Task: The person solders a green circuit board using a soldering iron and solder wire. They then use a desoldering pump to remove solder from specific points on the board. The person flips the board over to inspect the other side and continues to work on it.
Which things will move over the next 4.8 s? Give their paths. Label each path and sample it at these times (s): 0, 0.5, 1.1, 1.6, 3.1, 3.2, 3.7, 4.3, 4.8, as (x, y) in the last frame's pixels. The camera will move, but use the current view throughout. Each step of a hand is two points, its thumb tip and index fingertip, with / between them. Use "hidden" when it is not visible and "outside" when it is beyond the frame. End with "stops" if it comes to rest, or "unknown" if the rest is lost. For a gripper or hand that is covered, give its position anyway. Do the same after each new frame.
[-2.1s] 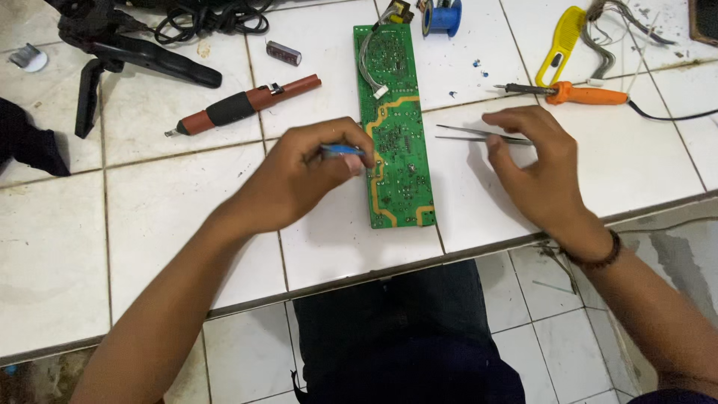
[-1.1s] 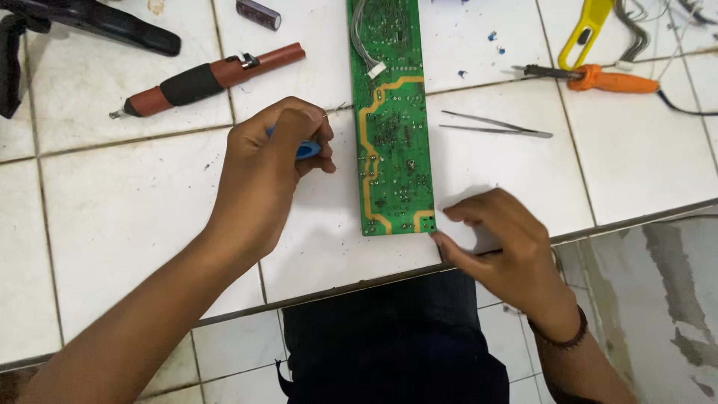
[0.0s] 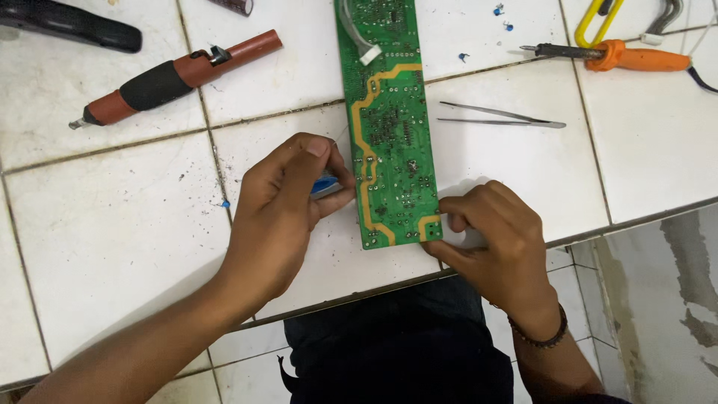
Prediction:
green circuit board: (389, 118) (372, 112) (375, 115) (375, 115) (375, 115) (375, 115) (376, 106) (366, 47) (365, 46)
small solder wire spool: (324, 185) (317, 184) (254, 174) (277, 200) (290, 238) (293, 231) (296, 243) (281, 171) (283, 162)
orange soldering iron: (610, 56) (610, 56) (610, 56) (602, 56) (440, 111) (438, 84) (461, 40) (428, 77) (428, 45)
left hand: (318, 144)/(338, 176) (316, 146)/(335, 174) (308, 150)/(311, 167) (316, 209)/(313, 198) (353, 237)/(348, 231) (353, 226)/(352, 224) (341, 260)/(318, 278) (330, 184)/(324, 179) (336, 160)/(336, 153)
right hand: (422, 226)/(442, 215) (500, 212)/(487, 204) (711, 76)/(670, 87) (647, 55)/(600, 78) (396, 220)/(406, 222) (388, 206)/(407, 199) (403, 170)/(451, 119) (399, 183)/(430, 171) (436, 155)/(436, 148)

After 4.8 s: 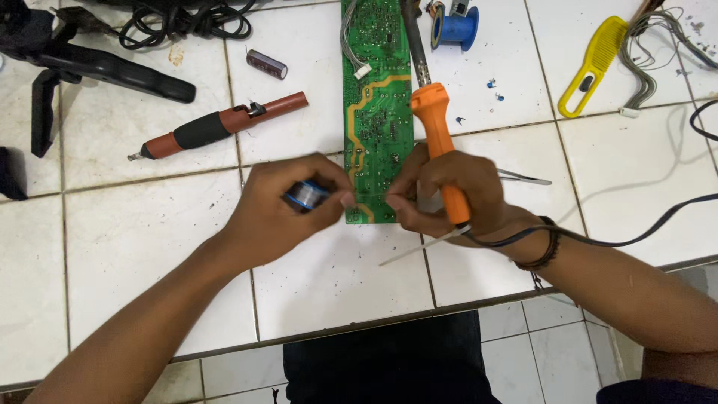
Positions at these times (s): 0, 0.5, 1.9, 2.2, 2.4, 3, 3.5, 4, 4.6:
small solder wire spool: (305, 196) (306, 185) (312, 193) (313, 192) (312, 192) (316, 194) (320, 195) stops
orange soldering iron: (432, 110) (481, 107) (476, 131) (474, 133) stops
left hand: (350, 198)/(350, 192) (337, 194)/(325, 196) (338, 202)/(330, 199) (336, 201)/(332, 198) (337, 201)/(331, 199) (341, 201)/(338, 197) (349, 198)/(339, 198) (351, 200)/(344, 195) (353, 199)/(347, 195)
right hand: (434, 200)/(435, 194) (487, 91)/(494, 107) (478, 100)/(506, 130) (474, 101)/(505, 130) (472, 102)/(500, 134) (472, 102)/(501, 131) (476, 110)/(501, 131) stops

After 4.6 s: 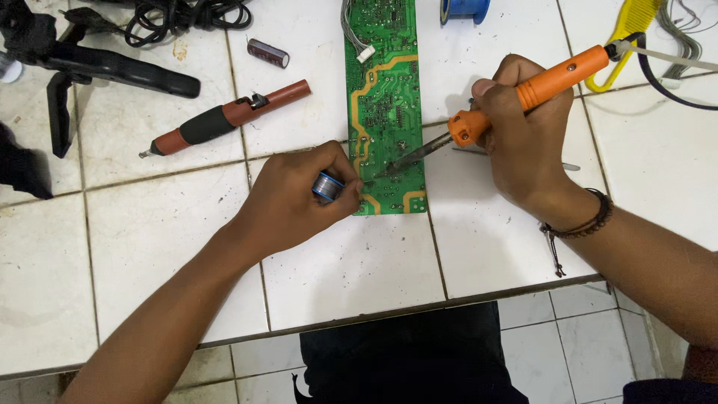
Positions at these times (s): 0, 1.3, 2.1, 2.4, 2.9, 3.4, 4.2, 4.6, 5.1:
small solder wire spool: (328, 186) (313, 175) (313, 179) (314, 179) (319, 180) (321, 180) (327, 182) (325, 180) (317, 174)
orange soldering iron: (482, 120) (492, 93) (473, 118) stops
left hand: (356, 189)/(349, 186) (338, 191)/(332, 177) (337, 194)/(330, 185) (340, 192)/(334, 186) (339, 193)/(334, 186) (346, 193)/(337, 189) (352, 190)/(344, 186) (352, 191)/(343, 187) (345, 185)/(340, 179)
right hand: (489, 87)/(508, 114) (498, 54)/(509, 84) (465, 94)/(497, 113) (461, 92)/(497, 116) (457, 95)/(490, 117) (462, 94)/(495, 117) (462, 94)/(491, 116) (466, 96)/(494, 115) (461, 92)/(491, 115)

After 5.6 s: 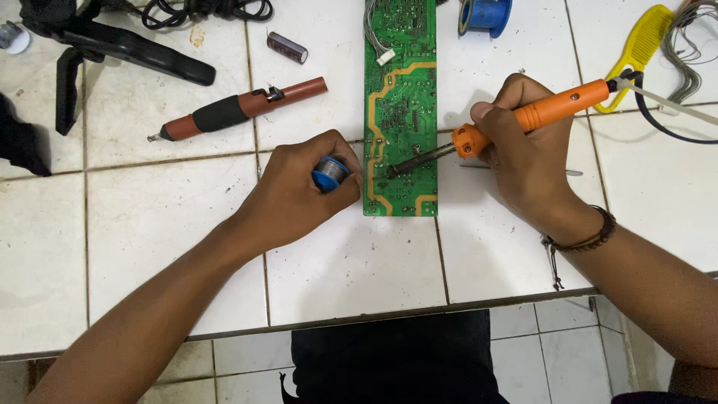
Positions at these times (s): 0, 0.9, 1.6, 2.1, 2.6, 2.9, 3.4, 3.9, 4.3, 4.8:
small solder wire spool: (330, 173) (313, 161) stops
red desoldering pump: (237, 109) (237, 109) (210, 61) (199, 123) (242, 137) (261, 135) (253, 130) (254, 122) (260, 161) (276, 185)
left hand: (354, 185)/(355, 181) (328, 141)/(317, 127) (220, 61)/(173, 9) (147, 138)/(177, 81) (225, 149)/(223, 83) (271, 151)/(246, 77) (210, 115)/(219, 69) (223, 111)/(227, 69) (282, 176)/(258, 147) (309, 197)/(281, 173)

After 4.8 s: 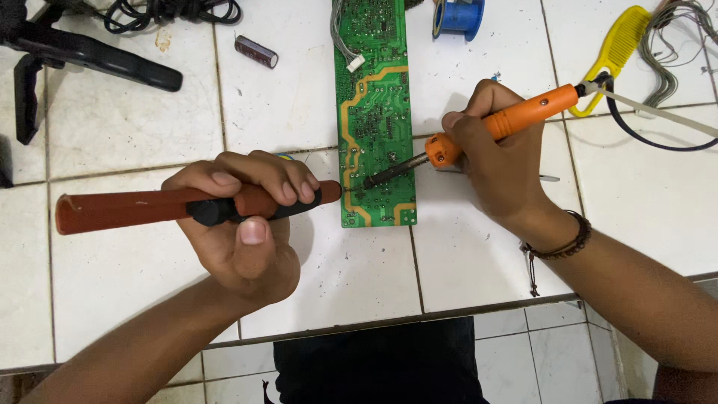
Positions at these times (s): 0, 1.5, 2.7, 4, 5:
orange soldering iron: (459, 143) (479, 126) (455, 95) (475, 100) (480, 103)
red desoldering pump: (219, 204) (267, 202) (150, 189) (311, 265) (322, 259)
left hand: (256, 217)/(228, 190) (308, 209)/(306, 185) (165, 169)/(171, 201) (316, 303)/(312, 289) (345, 276)/(341, 271)
right hand: (452, 116)/(482, 138) (470, 104)/(503, 125) (495, 79)/(519, 101) (472, 90)/(493, 112) (472, 90)/(493, 113)

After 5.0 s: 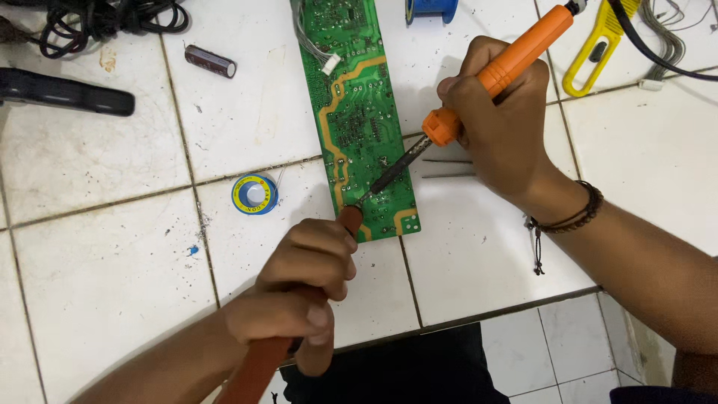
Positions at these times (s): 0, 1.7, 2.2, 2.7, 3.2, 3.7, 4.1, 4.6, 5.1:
green circuit board: (355, 110) (355, 110) (355, 110) (357, 110) (298, 115) (145, 107) (191, 145) (203, 195) (207, 208)
orange soldering iron: (460, 111) hidden outside (588, 172) stops
red desoldering pump: (297, 309) (188, 186) (96, 210) stops
metal tweezers: (462, 168) (462, 168) (462, 168) (462, 168) (476, 163) (362, 223) (275, 222) (258, 241) (424, 190)
small black electronic component: hidden hidden hidden hidden hidden (49, 250) (156, 289) (218, 249) (402, 189)
left hand: (322, 332)/(317, 326) (241, 152)/(237, 129) (300, 196)/(281, 157) (352, 250)/(328, 237) (235, 278)/(210, 272) outside/(37, 321) (124, 346)/(133, 340) (221, 395)/(30, 240) (213, 388)/(45, 270)

